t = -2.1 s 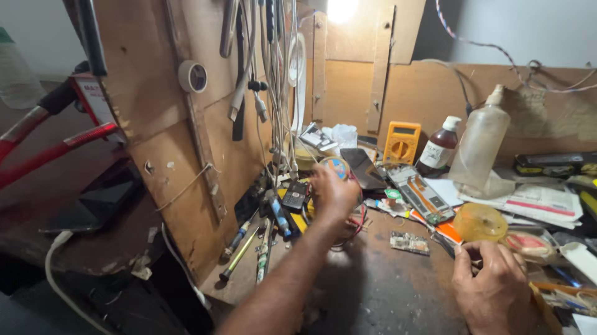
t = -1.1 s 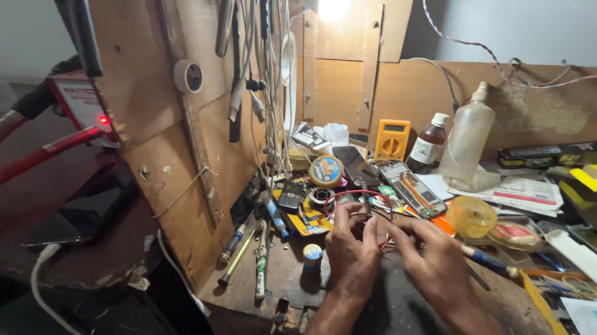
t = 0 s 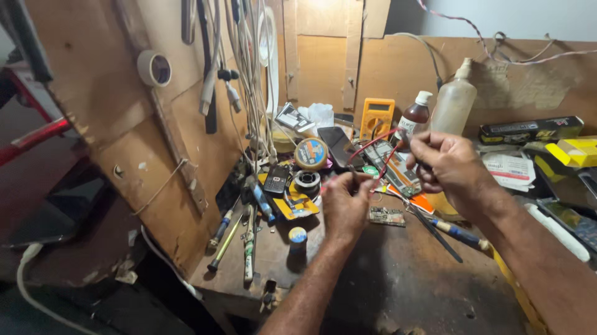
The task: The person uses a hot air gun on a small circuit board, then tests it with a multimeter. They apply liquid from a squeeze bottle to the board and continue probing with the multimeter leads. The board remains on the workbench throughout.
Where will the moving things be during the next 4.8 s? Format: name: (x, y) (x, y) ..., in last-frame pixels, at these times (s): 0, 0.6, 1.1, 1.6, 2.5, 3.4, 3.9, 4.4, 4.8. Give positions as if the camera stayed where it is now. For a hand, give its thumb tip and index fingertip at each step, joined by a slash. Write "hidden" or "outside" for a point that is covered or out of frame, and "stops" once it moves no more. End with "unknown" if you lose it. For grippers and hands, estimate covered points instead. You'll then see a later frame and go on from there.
red multimeter probe with lead: (384, 167) (347, 132) (378, 147) (366, 135) (370, 164) (399, 174) (398, 173) (403, 172) (403, 173)
black multimeter probe with lead: (409, 149) (331, 154) (308, 146) (346, 158) (348, 165) (374, 179) stops
left hand: (372, 177)/(371, 178) (338, 131)/(345, 145) (290, 127)/(298, 130) (364, 152)/(356, 144) (345, 151)/(350, 163) (375, 112)/(380, 108) (387, 109)/(385, 107) (392, 101)/(383, 103) (391, 100)/(384, 100)
right hand: (414, 143)/(409, 156) (351, 131)/(338, 125) (384, 115)/(380, 133) (360, 118)/(358, 123) (372, 174)/(367, 162) (393, 173)/(390, 173) (393, 173)/(389, 174) (397, 171)/(394, 174) (397, 172)/(397, 172)

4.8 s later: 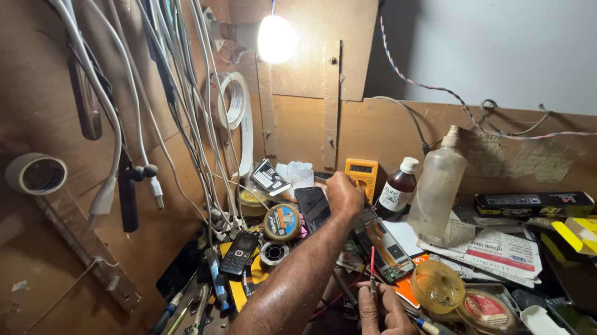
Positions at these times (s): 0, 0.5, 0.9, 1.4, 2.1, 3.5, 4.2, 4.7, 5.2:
red multimeter probe with lead: (373, 289) (375, 291) (360, 310) outside (235, 331) (271, 295) (353, 329) (343, 324) (339, 324)
black multimeter probe with lead: (343, 287) (343, 287) (338, 308) (283, 302) (258, 306) (267, 286) (294, 285) (285, 282) (290, 280)
left hand: (362, 186)/(354, 185) (351, 180)/(351, 180) outside/(325, 328) outside outside/(234, 323) (233, 332)/(241, 320) outside/(255, 331) (244, 331)/(244, 320) (252, 328)/(253, 320)
right hand: (365, 289)/(366, 286) (366, 296)/(360, 294) (354, 326)/(355, 315) outside/(310, 317) outside/(327, 332) (273, 318)/outside outside (332, 334)/outside (326, 334)/outside

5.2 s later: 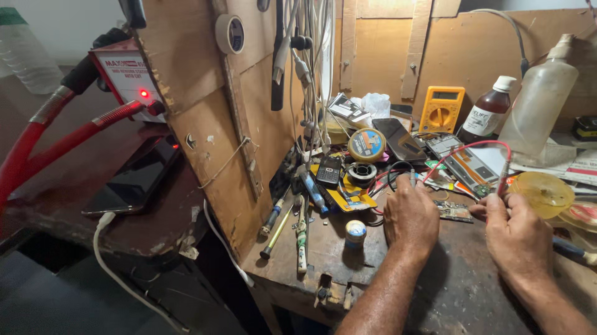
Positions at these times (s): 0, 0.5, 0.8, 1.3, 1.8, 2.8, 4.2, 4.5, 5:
red multimeter probe with lead: (501, 188) (509, 196) (508, 189) (494, 189) (487, 191) (468, 197) (500, 198) stops
black multimeter probe with lead: (412, 180) (404, 182) (398, 173) (398, 169) (391, 173) (395, 173) (390, 172) stops
left hand: (420, 185)/(412, 184) (414, 172)/(414, 173) (410, 170)/(410, 163) (415, 169)/(410, 166) (408, 174)/(400, 172) (410, 177)/(398, 172) (405, 175)/(394, 171) stops
right hand: (489, 195)/(486, 208) (503, 196)/(493, 207) (491, 197)/(488, 198) (474, 194)/(476, 189) (463, 195)/(467, 192) (446, 201)/(444, 197) (478, 198)/(481, 199) stops

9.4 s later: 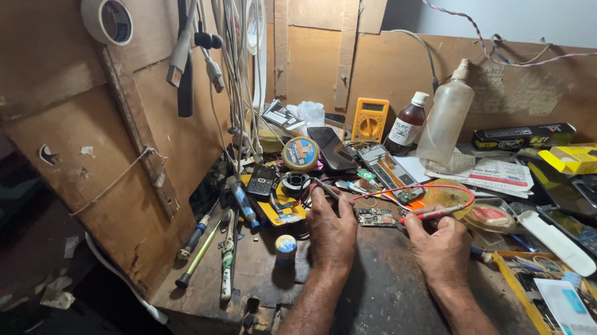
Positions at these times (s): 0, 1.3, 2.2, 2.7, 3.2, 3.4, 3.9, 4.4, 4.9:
red multimeter probe with lead: (432, 215) (426, 200) (373, 190) (358, 180) (332, 177) (331, 175) (331, 182) (359, 189) (375, 201)
black multimeter probe with lead: (329, 191) (333, 177) (345, 179) (376, 194) (413, 167) (395, 174) (406, 193) (419, 181) (425, 178)
left hand: (345, 196)/(331, 188) (344, 184)/(339, 171) (371, 187)/(370, 184) (364, 182)/(378, 192) (344, 177)/(346, 178) (347, 176)/(351, 180) (344, 187)/(339, 183) (373, 196)/(380, 192) (382, 212)/(394, 210)
right hand: (410, 216)/(413, 219) (405, 203)/(405, 200) (385, 208)/(386, 194) (382, 205)/(384, 190) (405, 186)/(399, 185) (389, 196)/(389, 190) (384, 201)/(387, 193) (393, 193)/(395, 189) (398, 188)/(405, 191)

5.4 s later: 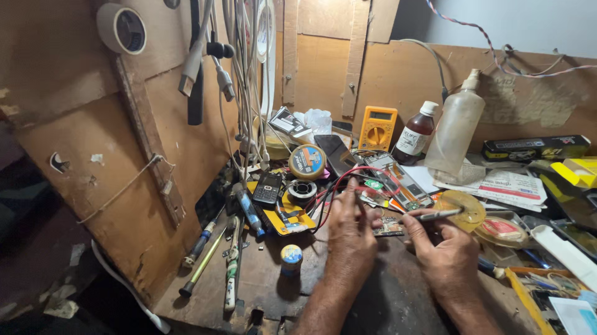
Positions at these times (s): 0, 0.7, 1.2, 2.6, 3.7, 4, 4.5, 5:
left hand: (372, 213)/(353, 178) (371, 212)/(367, 195) (373, 214)/(369, 196) (377, 216)/(376, 204) stops

